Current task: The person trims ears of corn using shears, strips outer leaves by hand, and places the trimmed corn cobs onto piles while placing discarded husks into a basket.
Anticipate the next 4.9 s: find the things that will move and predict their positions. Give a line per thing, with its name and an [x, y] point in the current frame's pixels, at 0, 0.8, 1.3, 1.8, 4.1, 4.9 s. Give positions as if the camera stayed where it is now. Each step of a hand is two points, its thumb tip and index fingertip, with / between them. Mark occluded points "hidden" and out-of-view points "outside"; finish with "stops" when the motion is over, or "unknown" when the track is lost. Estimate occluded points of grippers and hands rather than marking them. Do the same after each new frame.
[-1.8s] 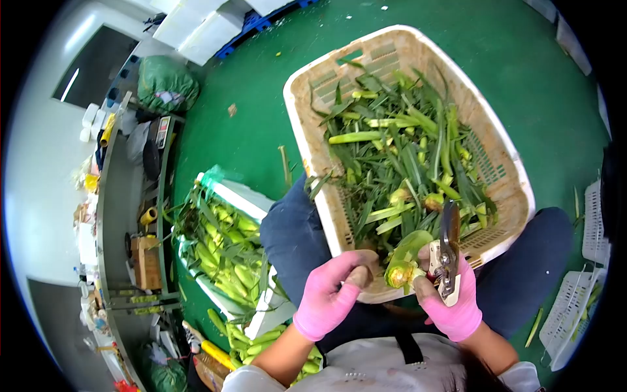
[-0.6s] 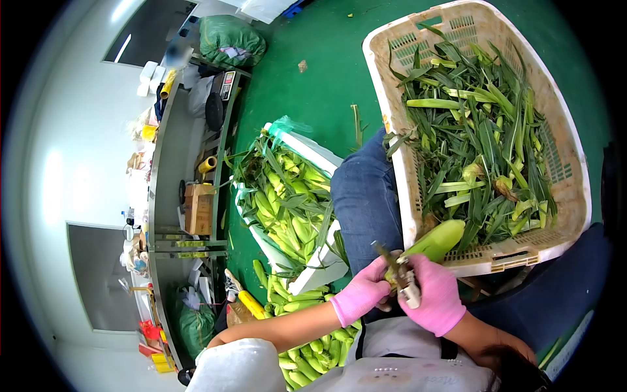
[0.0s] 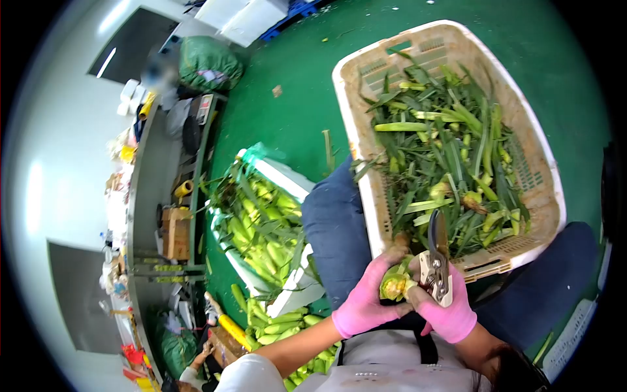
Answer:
pruning shears with pink handles: [437, 267] [459, 267] [481, 245] [485, 230] hidden [513, 235]
green ear of corn: [398, 280] [449, 289] [451, 272] [305, 271] hidden hidden
green ear of corn: hidden hidden hidden hidden [198, 201] [475, 218]
left hand: [409, 302]/[403, 254] [440, 291]/[460, 264] [437, 288]/[458, 252] [319, 288]/[297, 253] [222, 210]/[217, 184] [466, 262]/[466, 204]
right hand: [412, 292]/[416, 268] [457, 282]/[469, 246] [469, 275]/[469, 238] [463, 251]/[471, 222] [473, 217]/[457, 223] [494, 272]/[503, 218]

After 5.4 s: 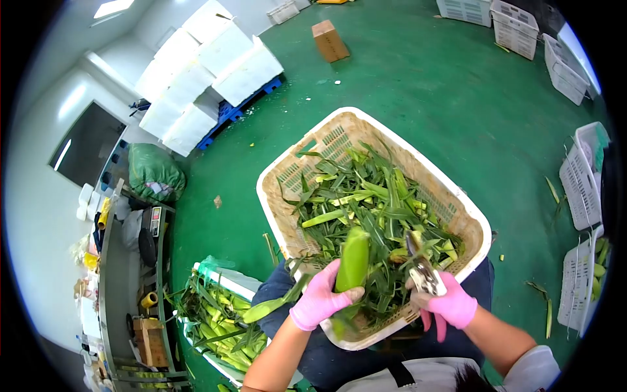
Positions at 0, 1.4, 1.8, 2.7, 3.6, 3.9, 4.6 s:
pruning shears with pink handles: [424, 270] [364, 267] [398, 266] [482, 201] [317, 292] [418, 239] hidden
green ear of corn: [353, 265] [336, 284] [366, 311] [261, 308] hidden hidden hidden
left hand: [364, 293]/[360, 264] [340, 291]/[339, 258] [304, 270]/[320, 269] [227, 317]/[237, 304] outside [236, 298]/[236, 308] unknown
right hand: [415, 305]/[409, 291] [361, 284]/[359, 255] [386, 296]/[384, 279] [455, 230]/[445, 198] [317, 300]/[307, 283] [404, 256]/[413, 229] unknown

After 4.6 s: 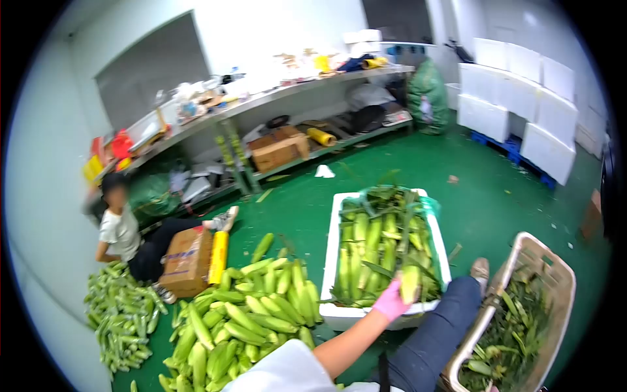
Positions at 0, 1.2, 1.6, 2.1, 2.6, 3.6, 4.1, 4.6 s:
pruning shears with pink handles: hidden outside [529, 388] [509, 384] [506, 373] [506, 371] [519, 370] [508, 372]
green ear of corn: hidden [488, 377] [513, 354] [540, 328] [523, 324] [510, 346] [501, 358] [493, 353]

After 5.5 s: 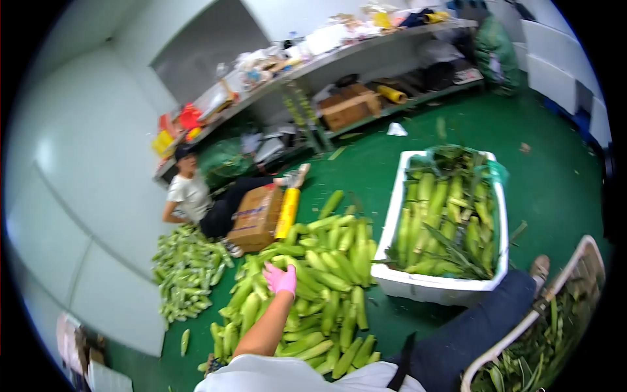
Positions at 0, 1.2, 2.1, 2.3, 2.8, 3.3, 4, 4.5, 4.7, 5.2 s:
green ear of corn: hidden [520, 368] [517, 387] [514, 387] outside hidden [547, 340] [541, 347] [493, 313] hidden

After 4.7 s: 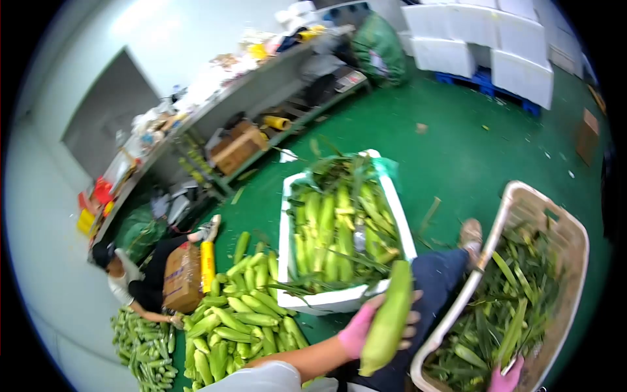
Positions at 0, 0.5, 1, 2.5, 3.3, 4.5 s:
pruning shears with pink handles: [509, 363] [498, 362] outside [507, 380] [522, 369] [516, 356]
green ear of corn: hidden hidden [351, 241] [512, 364] [547, 334] [523, 319]
left hand: [378, 296]/[415, 296] [223, 301]/[205, 289] [366, 243]/[350, 223] [507, 380]/[498, 372] [551, 345]/[549, 320] [527, 330]/[525, 306]
right hand: [499, 363]/[521, 351] [477, 367]/[486, 362] [463, 371]/[472, 366] outside/[509, 374] [509, 376]/[518, 365] [503, 354]/[518, 345]

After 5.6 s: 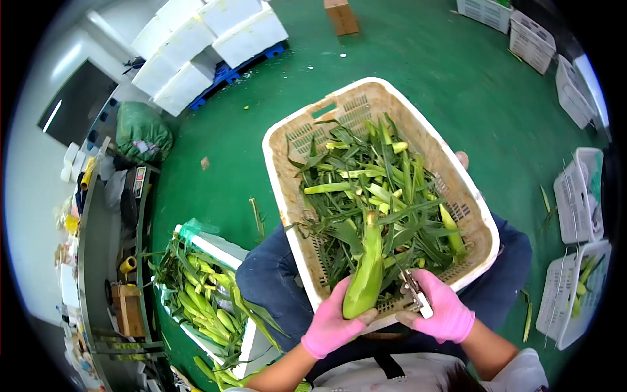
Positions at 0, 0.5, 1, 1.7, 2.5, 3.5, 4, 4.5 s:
pruning shears with pink handles: [413, 289] [416, 295] [406, 308] [416, 261] [223, 329] [306, 277] [430, 241] [427, 243]
green ear of corn: [365, 274] [358, 301] [352, 301] [324, 327] hidden hidden hidden hidden
green ear of corn: hidden hidden hidden hidden [184, 316] [176, 245] [362, 208] [393, 241]
left hand: [376, 313]/[361, 276] [352, 331]/[370, 295] [346, 337]/[368, 303] [308, 339]/[357, 313] [204, 378]/[196, 374] [245, 243]/[199, 223] [382, 237]/[358, 207] [392, 270]/[382, 235]
right hand: [399, 322]/[407, 278] [414, 314]/[412, 308] [401, 335]/[405, 319] [415, 269]/[398, 270] [232, 331]/[219, 316] [269, 285]/[278, 268] [416, 273]/[430, 227] [430, 264]/[424, 235]

